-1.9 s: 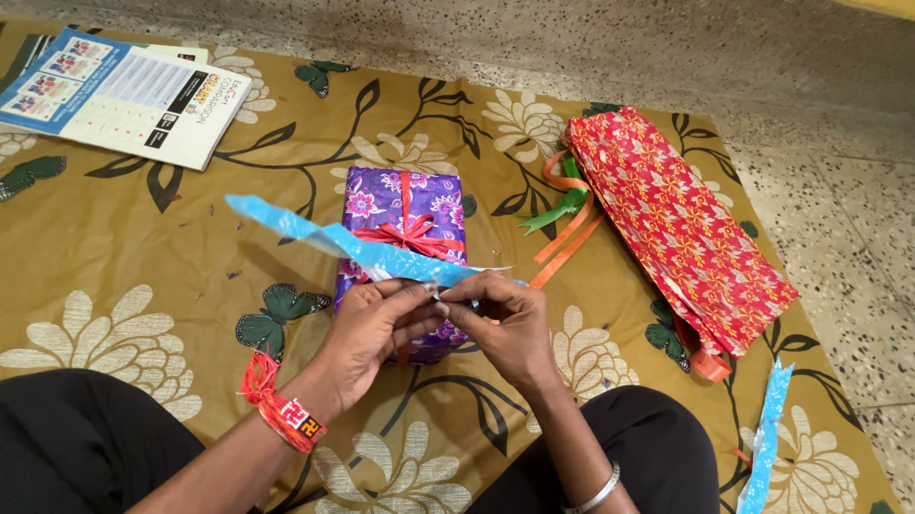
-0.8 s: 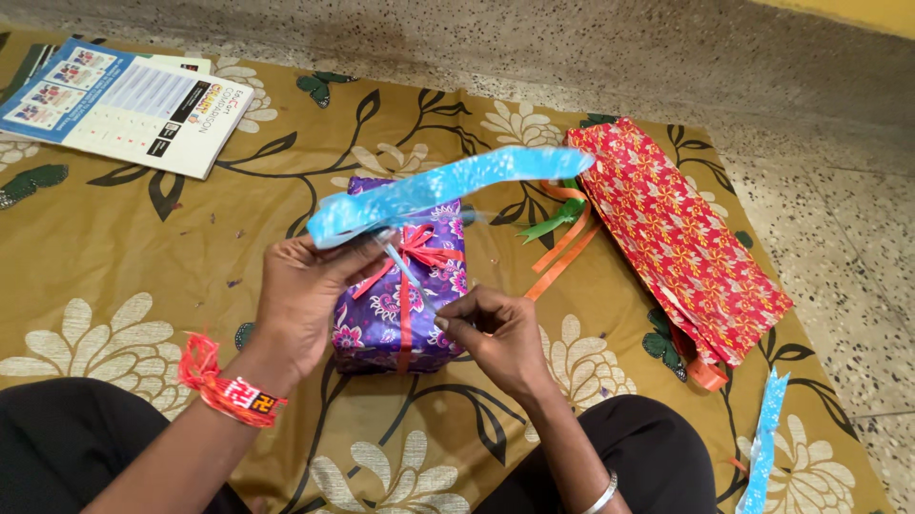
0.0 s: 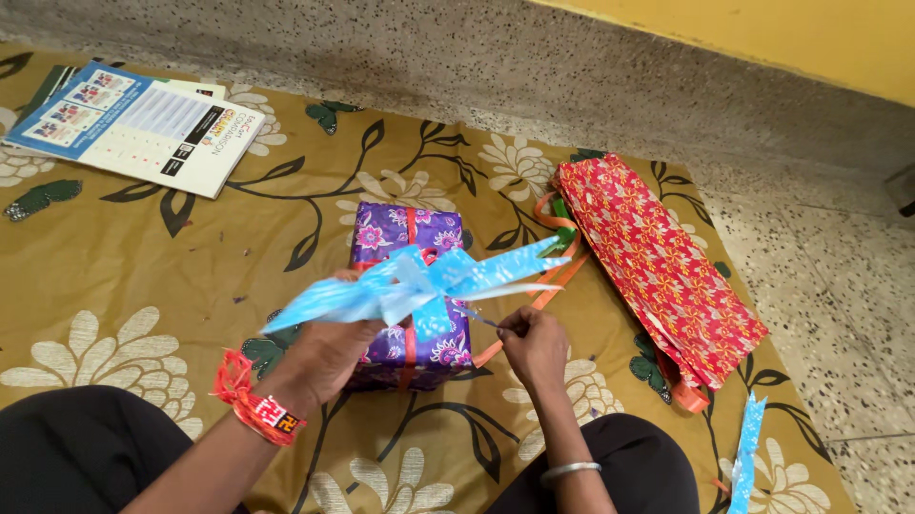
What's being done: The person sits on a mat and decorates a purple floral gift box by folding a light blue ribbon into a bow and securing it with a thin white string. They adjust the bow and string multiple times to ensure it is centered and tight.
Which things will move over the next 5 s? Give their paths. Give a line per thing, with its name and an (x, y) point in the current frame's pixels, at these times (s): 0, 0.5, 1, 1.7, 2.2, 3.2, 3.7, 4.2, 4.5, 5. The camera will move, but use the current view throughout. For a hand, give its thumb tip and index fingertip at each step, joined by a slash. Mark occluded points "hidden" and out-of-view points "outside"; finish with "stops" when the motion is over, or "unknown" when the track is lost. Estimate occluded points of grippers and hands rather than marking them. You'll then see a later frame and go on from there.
light blue ribbon pull bow: (412, 286) (431, 295) (442, 297) (434, 309) (440, 362) (448, 323) (442, 330) (442, 331) (442, 335) (442, 341)
left hand: (403, 306)/(407, 292) (419, 316)/(426, 314) (429, 319)/(433, 309) (426, 326)/(433, 323) (430, 364)/(427, 374) (433, 357)/(418, 289) (446, 379)/(432, 290) (421, 351)/(427, 312) (423, 351)/(431, 322) (422, 357)/(423, 335)
right hand: (502, 332)/(507, 328) (510, 346)/(508, 343) (446, 341)/(447, 324) (439, 330)/(432, 324) (545, 293)/(526, 286) (472, 350)/(468, 333) (466, 355)/(461, 340) (458, 357)/(455, 341) (457, 355)/(455, 341) (472, 361)/(464, 335)

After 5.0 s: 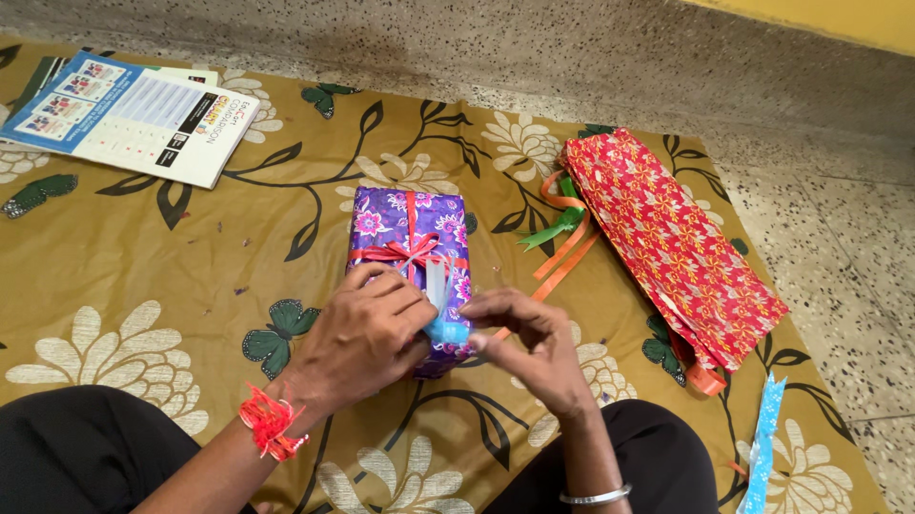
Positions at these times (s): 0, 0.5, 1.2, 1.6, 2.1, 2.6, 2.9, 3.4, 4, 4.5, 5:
light blue ribbon pull bow: (446, 326) (444, 332) (449, 333) (449, 334) (447, 335) (449, 331) (447, 335) (449, 327) (438, 314) (433, 311) (427, 311)
left hand: (426, 342)/(426, 320) (422, 336)/(425, 326) (422, 341)/(419, 334) (422, 333)/(426, 322) (427, 346)/(430, 321) (427, 341)/(423, 317) (433, 356)/(432, 326) (416, 323)/(421, 309) (425, 324)/(412, 301) (424, 317)/(432, 310) (420, 325)/(425, 320)
right hand: (477, 346)/(469, 319) (462, 335)/(444, 304) (458, 328)/(454, 310) (458, 331)/(457, 314) (455, 332)/(458, 317) (467, 338)/(459, 317) (466, 341)/(455, 315) (464, 337)/(459, 311) (442, 343)/(451, 297) (448, 339)/(452, 338) (485, 309)/(475, 338)

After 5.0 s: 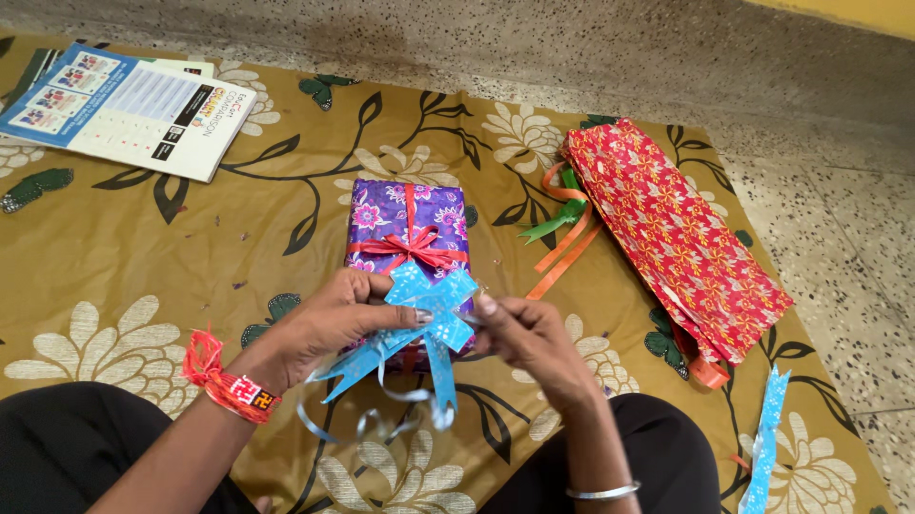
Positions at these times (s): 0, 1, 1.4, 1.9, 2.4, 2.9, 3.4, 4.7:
light blue ribbon pull bow: (426, 307) (432, 316) (433, 319) (428, 309) (436, 307) (471, 306) (484, 303) (458, 326)
left hand: (419, 321)/(424, 316) (420, 336)/(425, 330) (423, 337)/(430, 332) (420, 326)/(419, 325) (423, 312)/(423, 326) (300, 271)/(298, 290) (161, 253)/(130, 270) (446, 337)/(430, 340)
right hand: (485, 304)/(475, 334) (584, 274)/(563, 283) (507, 268)/(465, 280) (483, 288)/(479, 333) (453, 315)/(459, 324) (490, 310)/(502, 323) (502, 306)/(509, 315) (472, 333)/(475, 331)

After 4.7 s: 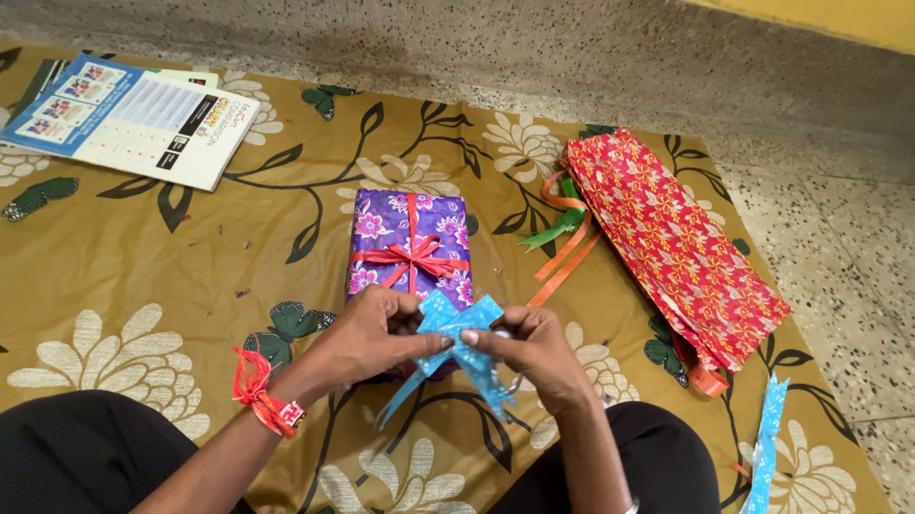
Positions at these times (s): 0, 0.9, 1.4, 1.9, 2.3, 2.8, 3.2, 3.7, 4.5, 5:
light blue ribbon pull bow: (456, 333) (419, 258) (419, 252) (401, 230) (419, 258) (417, 271) (415, 273) (418, 263) (411, 259) (420, 261)
left hand: (444, 344)/(428, 347) (406, 259)/(400, 266) (408, 252)/(402, 258) (357, 198)/(356, 201) (404, 259)/(389, 263) (402, 278)/(384, 279) (404, 275)/(387, 273) (319, 281)/(317, 277) (247, 259)/(228, 226) (417, 301)/(414, 246)
right hand: (471, 340)/(473, 338) (429, 253)/(442, 258) (428, 245)/(438, 249) (408, 217)/(416, 224) (426, 251)/(439, 253) (422, 271)/(436, 270) (421, 276)/(447, 264) (521, 285)/(519, 273) (587, 284)/(591, 272) (481, 289)/(480, 272)

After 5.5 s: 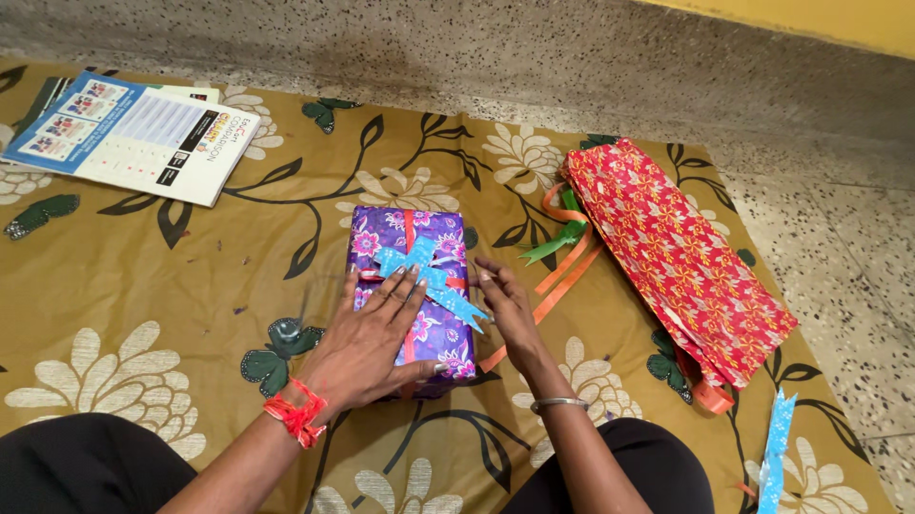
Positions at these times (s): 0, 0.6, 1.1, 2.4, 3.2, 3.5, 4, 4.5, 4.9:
left hand: (435, 364)/(418, 283) (435, 372)/(418, 283) (433, 375)/(418, 284) (299, 261)/(309, 270) (30, 243)/(59, 254) (47, 194)/(60, 184) (411, 326)/(399, 251) (441, 342)/(437, 272) (433, 336)/(430, 267)
right hand: (485, 274)/(477, 262) (602, 249)/(593, 240) (734, 293)/(730, 286) (379, 326)/(395, 270) (382, 323)/(396, 267) (381, 325)/(396, 267) (497, 306)/(516, 277) (587, 318)/(608, 308) (619, 345)/(663, 330)

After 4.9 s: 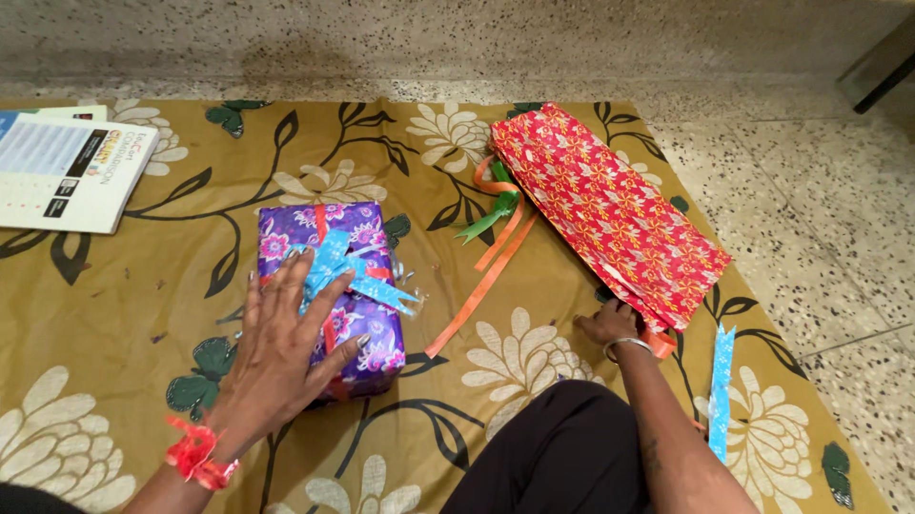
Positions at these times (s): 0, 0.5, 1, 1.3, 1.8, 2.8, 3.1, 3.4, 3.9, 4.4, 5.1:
knife with red handle: hidden (559, 274) (536, 264) (467, 281) (433, 302) (406, 265) (390, 256) (380, 252) (368, 255) (414, 227) (542, 221)
left hand: (358, 344)/(345, 272) (357, 337)/(345, 271) (348, 346)/(326, 273) (362, 351)/(328, 275) (384, 346)/(341, 263) (386, 366)/(344, 270) (388, 374)/(344, 271) (386, 373)/(343, 271) (387, 372)/(340, 271) (383, 368)/(341, 270) (379, 367)/(341, 270)
right hand: (573, 320)/(614, 299) (569, 305)/(573, 291) (547, 294)/(537, 302) (477, 302)/(453, 290) (440, 319)/(439, 298) (415, 274)/(420, 261) (407, 267)/(411, 256) (361, 261)/(396, 263) (359, 258)/(389, 277) (421, 235)/(428, 266) (544, 227)/(541, 259)

